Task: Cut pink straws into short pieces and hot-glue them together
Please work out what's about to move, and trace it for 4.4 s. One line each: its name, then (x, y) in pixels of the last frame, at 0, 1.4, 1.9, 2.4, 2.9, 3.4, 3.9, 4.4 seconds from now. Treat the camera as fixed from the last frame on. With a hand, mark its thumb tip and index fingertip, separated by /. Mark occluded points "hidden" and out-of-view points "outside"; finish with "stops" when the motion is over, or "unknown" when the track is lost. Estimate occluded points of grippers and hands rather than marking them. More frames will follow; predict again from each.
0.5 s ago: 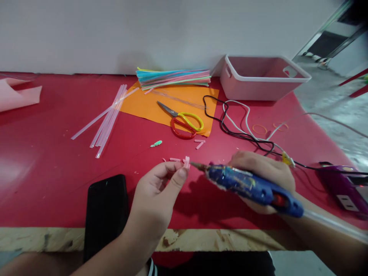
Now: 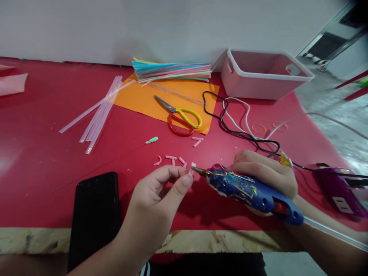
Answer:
small glued pink straw piece: (192, 169) (191, 170) (191, 170) (192, 172) (195, 177) (196, 178) (197, 175) (196, 178)
blue hot glue gun: (251, 192) (248, 198) (248, 199) (251, 194) (251, 200) (249, 199) (249, 205) (250, 199)
left hand: (191, 172)/(193, 181) (190, 176)/(190, 183) (188, 177)/(188, 184) (191, 180)/(189, 185) (188, 181)/(191, 185) (189, 181)/(191, 188) stops
right hand: (246, 193)/(227, 177) (237, 185)/(226, 179) (240, 185)/(228, 179) (242, 187)/(233, 178) (240, 183)/(231, 179) (240, 187)/(229, 180) (238, 188)/(228, 183) (239, 182)/(229, 180)

